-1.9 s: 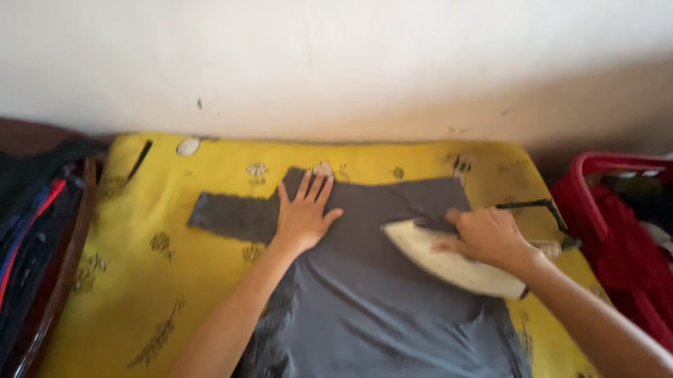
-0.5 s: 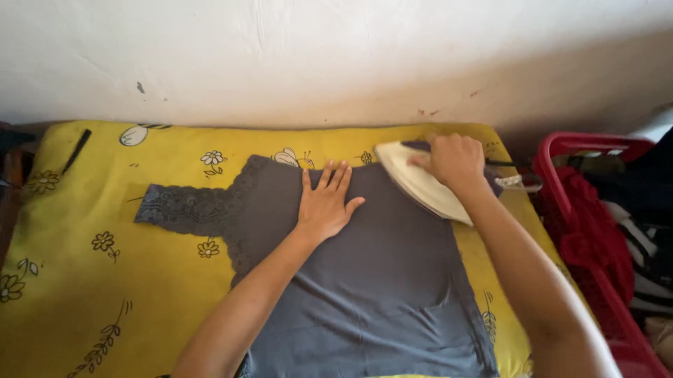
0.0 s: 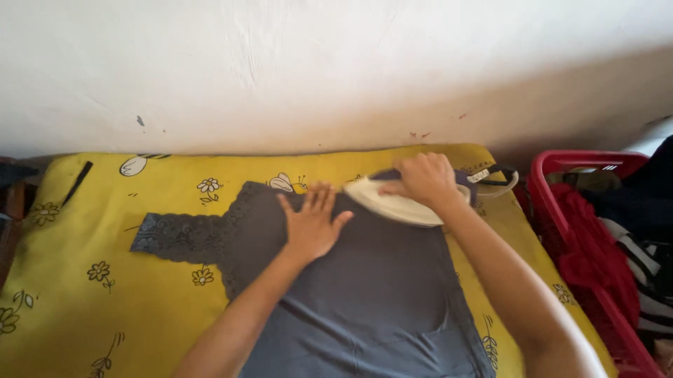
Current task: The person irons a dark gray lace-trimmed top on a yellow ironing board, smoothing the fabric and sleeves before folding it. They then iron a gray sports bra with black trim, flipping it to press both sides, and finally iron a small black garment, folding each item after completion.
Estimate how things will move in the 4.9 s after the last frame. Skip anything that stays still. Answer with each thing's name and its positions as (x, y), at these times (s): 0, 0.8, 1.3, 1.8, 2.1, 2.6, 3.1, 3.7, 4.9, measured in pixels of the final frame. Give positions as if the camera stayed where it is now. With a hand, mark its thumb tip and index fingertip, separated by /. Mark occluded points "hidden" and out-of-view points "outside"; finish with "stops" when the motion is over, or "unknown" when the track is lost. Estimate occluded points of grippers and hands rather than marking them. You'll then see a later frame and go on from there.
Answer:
cream and purple iron: (415, 197) (453, 196) (414, 250) (416, 251) (416, 251) (416, 251) (416, 251) (416, 252) outside
dark gray lace-trimmed top: (347, 294) (347, 294) (347, 294) (345, 301) (346, 302) (346, 299) (341, 308) stops
left hand: (350, 213)/(333, 190) (317, 221)/(308, 196) outside/(163, 368) outside outside outside outside outside outside
right hand: (380, 195)/(403, 179) (421, 178)/(448, 170) (377, 244)/(395, 217) (356, 357)/(351, 315) (354, 377)/(344, 328) (479, 354)/(495, 370) (474, 362)/(494, 344) (407, 246)/(405, 213) outside

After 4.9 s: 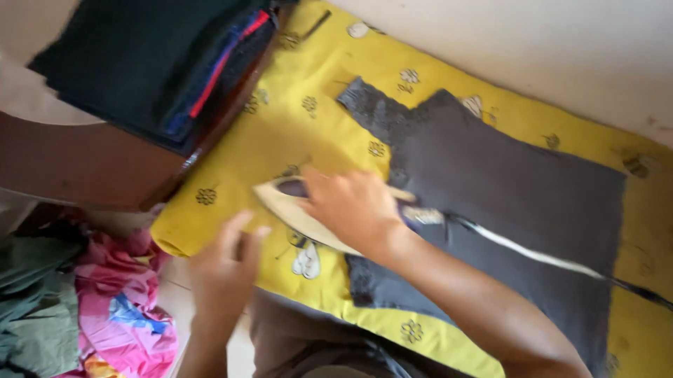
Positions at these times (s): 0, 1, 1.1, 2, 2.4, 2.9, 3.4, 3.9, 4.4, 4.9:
cream and purple iron: (331, 213) (543, 265) (533, 293) (583, 200) (582, 297) (624, 341) outside outside stops
dark gray lace-trimmed top: (489, 226) (489, 226) (489, 226) (489, 226) (489, 226) (489, 226) (489, 226) (498, 232) (481, 209) (484, 205)
left hand: (259, 236)/(246, 227) (371, 315)/(367, 302) (393, 313)/(398, 277) (475, 149)/(469, 118) (469, 150)/(466, 117) (440, 320)/(467, 271) (398, 320)/(406, 291) (386, 289)/(395, 284) (399, 194)/(394, 186) (411, 196)/(395, 171)
right hand: (302, 207)/(326, 185) (507, 259)/(535, 248) (505, 294)/(526, 280) (566, 168)/(593, 172) (547, 268)/(566, 272) (576, 330)/(587, 333) outside outside (624, 280)/(624, 283) (608, 275)/(626, 278)

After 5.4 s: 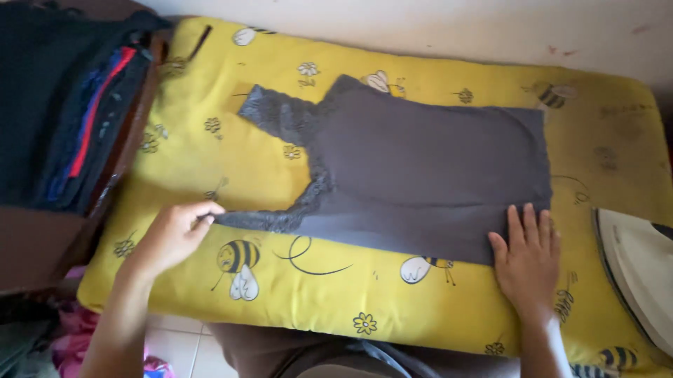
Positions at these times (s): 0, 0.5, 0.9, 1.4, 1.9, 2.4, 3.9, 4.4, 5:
cream and purple iron: (644, 273) (644, 273) (644, 273) (623, 278) (460, 235) (601, 235) (649, 223) stops
dark gray lace-trimmed top: (421, 178) (417, 177) (417, 177) (417, 177) (417, 177) (417, 177) (410, 199) stops
left hand: (210, 223)/(228, 212) (332, 219)/(344, 187) (359, 239)/(363, 193) (363, 229)/(366, 199) (360, 227)/(353, 187) (362, 230)/(354, 187) (263, 104)/(275, 74) (238, 112)/(243, 119) (364, 187)/(380, 151)
right hand: (494, 234)/(512, 208) (475, 233)/(507, 200) (497, 233)/(528, 205) (603, 263)/(635, 255) (427, 240)/(452, 216) (572, 202)/(623, 207) (488, 194)/(470, 177) (380, 171)/(380, 141) (517, 184)/(521, 167)

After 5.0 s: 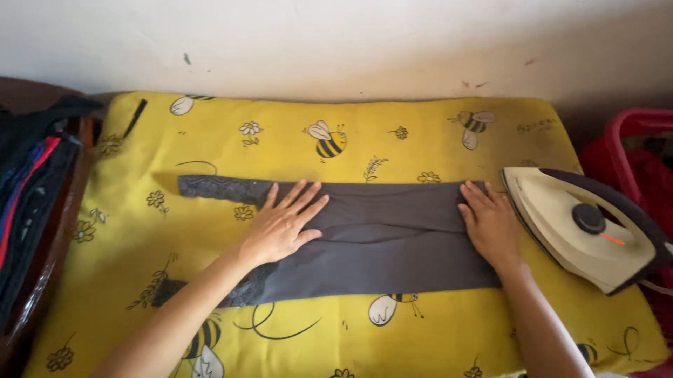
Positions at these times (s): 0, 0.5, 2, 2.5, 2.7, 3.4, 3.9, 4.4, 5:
cream and purple iron: (580, 225) (580, 225) (500, 181) (556, 185) stops
dark gray lace-trimmed top: (368, 239) (368, 239) (368, 239) (368, 239) (364, 239) (306, 241) (311, 238) (424, 316) (417, 60)
left hand: (319, 235)/(329, 197) (342, 227)/(350, 193) (301, 227)/(286, 179) (487, 262)/(484, 218) (476, 248)/(467, 210) (280, 227)/(265, 187) (387, 299)/(377, 273) (349, 344)/(349, 346) (347, 97)/(360, 96)
right hand: (459, 206)/(459, 190) (439, 200)/(455, 172) (464, 173)/(498, 154) (472, 219)/(491, 217) (465, 210)/(479, 204) (320, 234)/(332, 201) (357, 200)/(363, 183) (475, 215)/(470, 206) (493, 93)/(495, 96)

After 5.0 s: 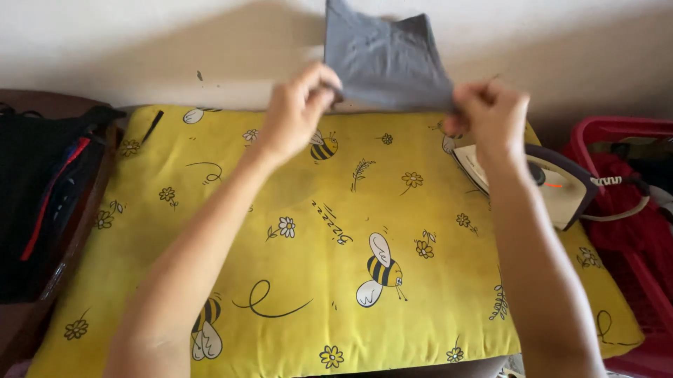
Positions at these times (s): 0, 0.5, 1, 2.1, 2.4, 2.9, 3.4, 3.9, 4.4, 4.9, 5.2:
cream and purple iron: (531, 184) (531, 184) (531, 184) (365, 200) (387, 263) (464, 219) (527, 225) stops
dark gray lace-trimmed top: (384, 65) (377, 218) (378, 215) (375, 217) (375, 217) (375, 217) (377, 209) (417, 202) (386, 88) (368, 205) (367, 235)
left hand: (328, 95)/(338, 94) (324, 270)/(345, 266) (342, 172)/(336, 173) (342, 291)/(338, 282) (348, 295)/(334, 305) (405, 275)/(411, 275) (447, 245)/(443, 246) (375, 148)/(374, 143) (318, 64)/(313, 59) (310, 248)/(323, 253) (304, 276)/(325, 276)
right hand: (453, 94)/(455, 97) (430, 258)/(430, 252) (414, 170)/(420, 173) (350, 178)/(359, 172) (371, 257)/(378, 241) (445, 191)/(462, 180) (479, 245)/(491, 231) (514, 205)/(526, 187) (458, 77)/(451, 63) (434, 256)/(412, 241) (471, 268)/(471, 248)

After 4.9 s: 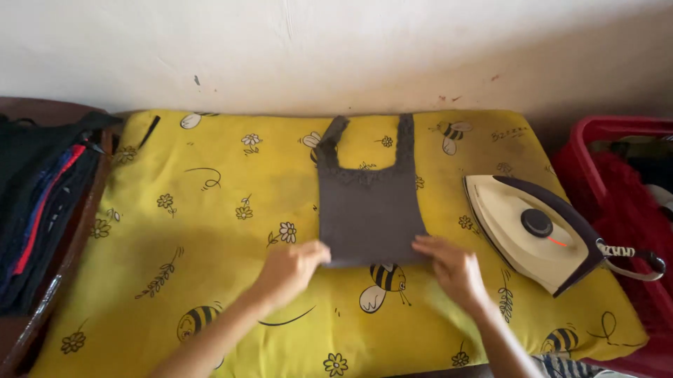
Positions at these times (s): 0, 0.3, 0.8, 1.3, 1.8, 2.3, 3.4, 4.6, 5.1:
cream and purple iron: (531, 229) (531, 229) (465, 192) (393, 187) (357, 222) (480, 258) (492, 230) hidden hidden
dark gray lace-trimmed top: (370, 210) (370, 240) (370, 240) (370, 240) (370, 240) (370, 240) (281, 283) outside outside
left hand: (312, 254)/(326, 259) (307, 284)/(328, 283) (383, 311)/(382, 266) (327, 150)/(321, 138) (299, 148)/(288, 137) (313, 315)/(311, 296) (162, 286)/(176, 275) outside outside
right hand: (438, 261)/(415, 246) (476, 272)/(475, 252) (457, 160)/(451, 142) (402, 168)/(382, 150) (356, 247)/(363, 227) (481, 266)/(465, 244) (344, 266)/(332, 257) outside outside

